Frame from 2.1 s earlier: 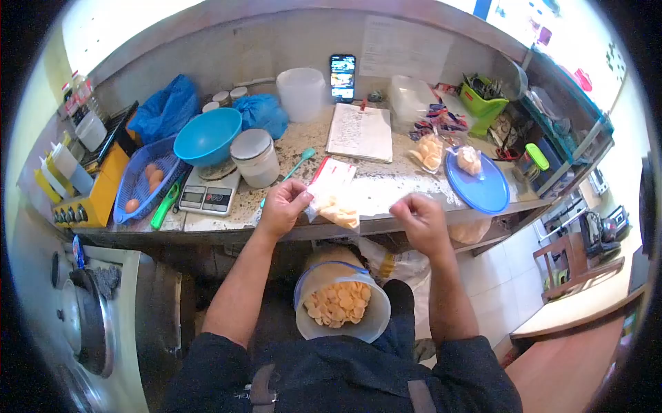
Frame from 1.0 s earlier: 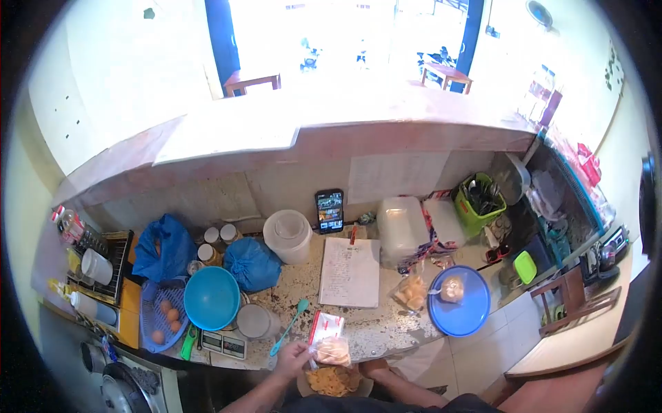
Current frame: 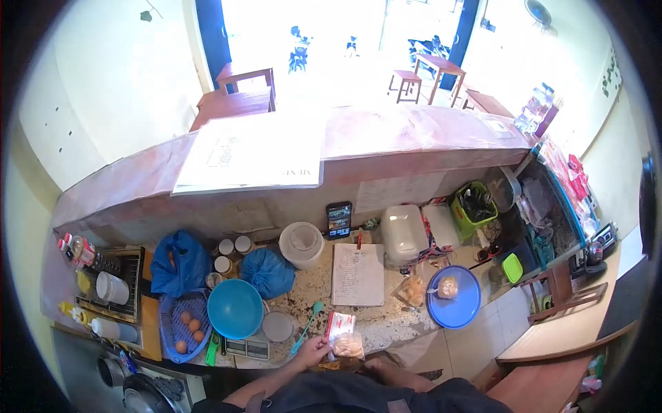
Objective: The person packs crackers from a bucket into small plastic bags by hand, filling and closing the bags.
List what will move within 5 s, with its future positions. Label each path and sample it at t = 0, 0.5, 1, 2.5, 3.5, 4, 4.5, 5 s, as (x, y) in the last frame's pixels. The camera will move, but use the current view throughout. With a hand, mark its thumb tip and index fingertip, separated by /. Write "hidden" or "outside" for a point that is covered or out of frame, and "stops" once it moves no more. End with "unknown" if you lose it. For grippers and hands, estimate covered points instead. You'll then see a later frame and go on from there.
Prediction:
small clear bag of crackers: (348, 346) (348, 345) (348, 348) (335, 375) (346, 381) (362, 389) (362, 395) (361, 403)
plastic bucket of crackers: (339, 364) (341, 365) (343, 367) (343, 381) stops
left hand: (331, 344)/(330, 345) (329, 342)/(329, 343) (330, 345)/(330, 344) (324, 383)/(324, 382) (347, 399)/(351, 392) (354, 399)/(349, 397) (359, 392)/(357, 389) (355, 393)/(357, 393)
right hand: (359, 368)/(362, 365) (359, 363)/(362, 360) (356, 360)/(359, 357) (366, 389)/(368, 376) (351, 398)/(349, 394) (363, 410)/(363, 408) (364, 400)/(365, 396) (361, 394)/(363, 390)

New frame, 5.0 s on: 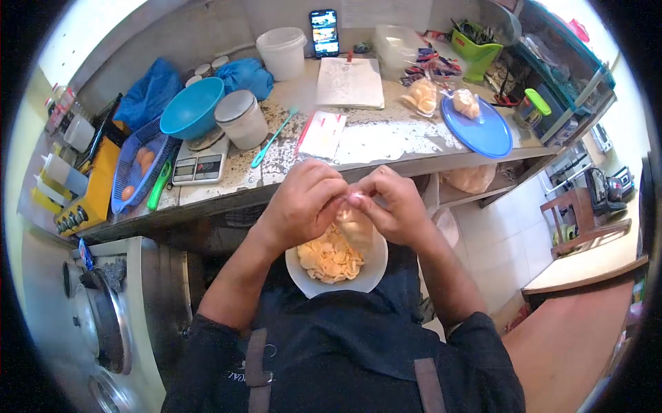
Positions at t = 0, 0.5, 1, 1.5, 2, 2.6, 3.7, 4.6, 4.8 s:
small clear bag of crackers: (355, 225) (346, 234) (341, 244) (341, 206) (345, 245) (346, 227) (347, 277) (304, 70) (310, 70)
plastic bucket of crackers: (335, 258) (335, 258) (335, 258) (335, 258) (335, 258) (335, 258) (335, 258) (332, 233) (336, 239)
left hand: (340, 196)/(343, 185) (335, 202)/(336, 196) (334, 214)/(336, 211) (337, 210)/(335, 207) (331, 212)/(330, 204) (342, 232)/(349, 223) (347, 249)/(341, 242) (292, 231)/(291, 216) (295, 225)/(290, 218)
right hand: (353, 202)/(357, 191) (347, 198)/(348, 197) (343, 226)/(340, 211) (354, 220)/(350, 212) (346, 199)/(351, 197) (355, 221)/(361, 211) (353, 247)/(358, 211) (319, 64)/(310, 38) (325, 63)/(319, 43)

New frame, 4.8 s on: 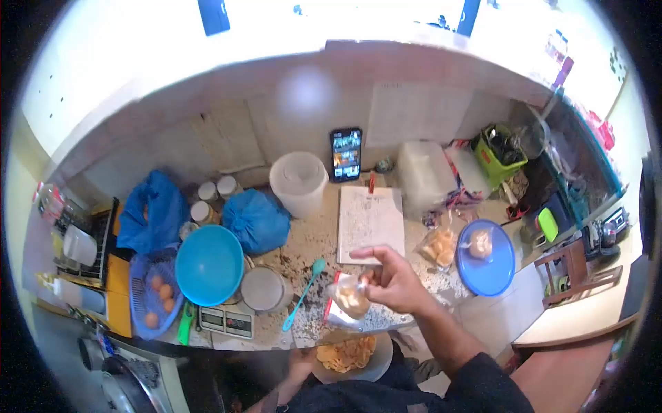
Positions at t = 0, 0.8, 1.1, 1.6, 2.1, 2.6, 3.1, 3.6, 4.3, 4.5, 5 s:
small clear bag of crackers: (350, 298) (404, 321) (422, 348) (417, 350) (396, 357) (376, 346) (371, 347) (365, 346) (351, 358) (341, 354) (364, 358)
plastic bucket of crackers: (351, 356) (402, 369) hidden hidden hidden hidden hidden hidden hidden hidden hidden
left hand: (315, 347)/(310, 338) (378, 364)/(372, 354) (404, 364)/(397, 352) (395, 372)/(387, 367) (378, 372)/(369, 366) (363, 366)/(353, 358) (357, 370)/(347, 363) (340, 376)/(329, 365) (339, 380)/(330, 370) (329, 364)/(325, 359) (325, 379)/(320, 366)
right hand: (364, 288)/(357, 251) (411, 316)/(420, 276) (419, 359)/(422, 307) (410, 373)/(414, 319) (388, 374)/(390, 332) (375, 357)/(377, 325) (370, 359)/(372, 330) (364, 387)/(359, 373) (359, 390)/(355, 383) (356, 383)/(349, 375) outside

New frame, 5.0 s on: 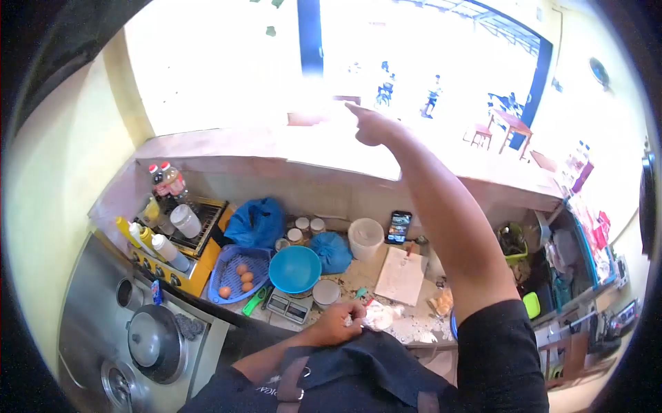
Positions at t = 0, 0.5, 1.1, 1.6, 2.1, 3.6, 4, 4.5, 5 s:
small clear bag of crackers: (379, 316) (371, 305) (375, 306) (364, 299) (364, 300) (367, 299) (367, 292) (367, 284) (367, 275)
left hand: (360, 322)/(360, 315) (349, 305)/(349, 303) (350, 307)/(349, 304) (339, 296)/(338, 295) (355, 296)/(354, 295) (364, 306)/(361, 302) (361, 296)/(359, 295) (359, 283)/(353, 281) (364, 284)/(363, 273)
right hand: (361, 128)/(345, 101) (371, 268)/(358, 235) (353, 128)/(348, 112) (335, 237)/(327, 217) (364, 305)/(363, 295) (361, 307)/(371, 302) (362, 302)/(371, 299) (363, 292)/(367, 289) (369, 283)/(369, 281)

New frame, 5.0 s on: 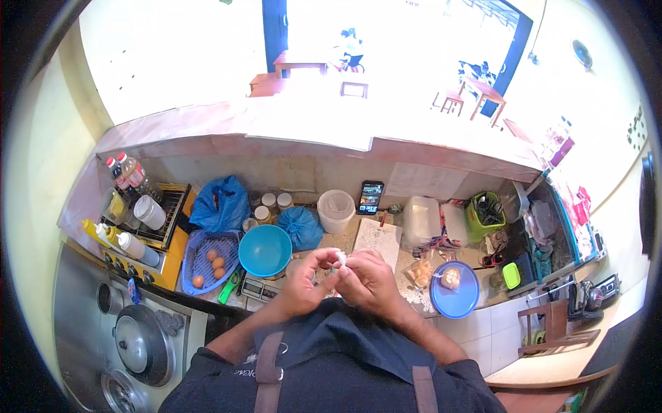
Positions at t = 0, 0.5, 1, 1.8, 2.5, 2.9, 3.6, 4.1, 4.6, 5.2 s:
small clear bag of crackers: (340, 260) (346, 271) (345, 278) (345, 282) (344, 287) (352, 293) (347, 301) (447, 279) (444, 263) (444, 263)
left hand: (338, 271)/(336, 258) (346, 280)/(348, 265) (346, 282)/(352, 268) (341, 285)/(344, 274) (341, 289)/(343, 279) (348, 303)/(349, 292) (339, 298)/(347, 288) (306, 323)/(292, 320) (307, 328)/(304, 322) (317, 327)/(317, 319)
right hand: (343, 270)/(343, 267) (344, 276)/(346, 267) (339, 282)/(339, 271) (338, 287)/(338, 274) (339, 291)/(339, 279) (350, 299)/(348, 289) (343, 316)/(351, 274) (446, 277)/(452, 273) (388, 336)/(393, 329) (360, 345)/(368, 331)

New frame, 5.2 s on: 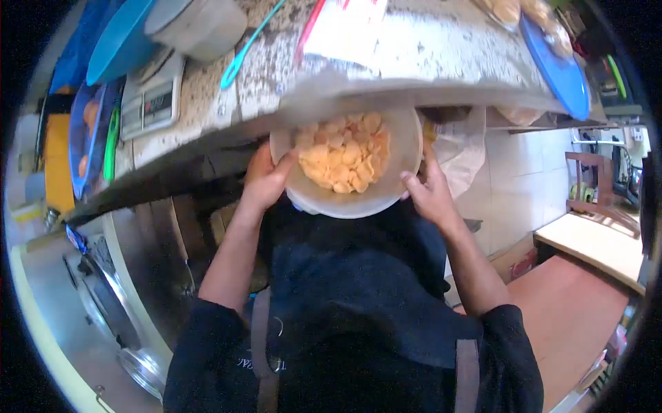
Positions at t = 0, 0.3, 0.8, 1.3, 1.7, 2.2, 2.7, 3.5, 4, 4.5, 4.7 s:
plastic bucket of crackers: (346, 159) (354, 182) (360, 212) stops
red and white packet of plastic bags: (343, 29) (343, 29) (343, 29) (343, 29) (345, 17) (343, 10) (335, 7) (350, 8) (349, 9) (339, 17) (339, 17)
empty clear plastic bag: hidden hidden hidden hidden hidden hidden hidden hidden (475, 154) (389, 274) (382, 291)
left hand: (297, 150)/(294, 134) (304, 205)/(291, 173) (307, 238)/(295, 205) (284, 211)/(270, 179) (327, 58)/(318, 33) (329, 33)/(321, 30) (312, 40)/(320, 28) (327, 43)/(313, 39) (331, 37)/(314, 41) (379, 283)/(378, 240) (368, 294)/(369, 242)
right hand: (404, 174)/(414, 138) (405, 219)/(419, 184) (410, 240)/(426, 210) (341, 64)/(350, 44) (356, 55)/(361, 45) (371, 46)/(361, 34) (347, 34)/(348, 25) (342, 73)/(348, 63) (555, 168)/(559, 154) (420, 270)/(422, 226) (393, 281)/(392, 251)

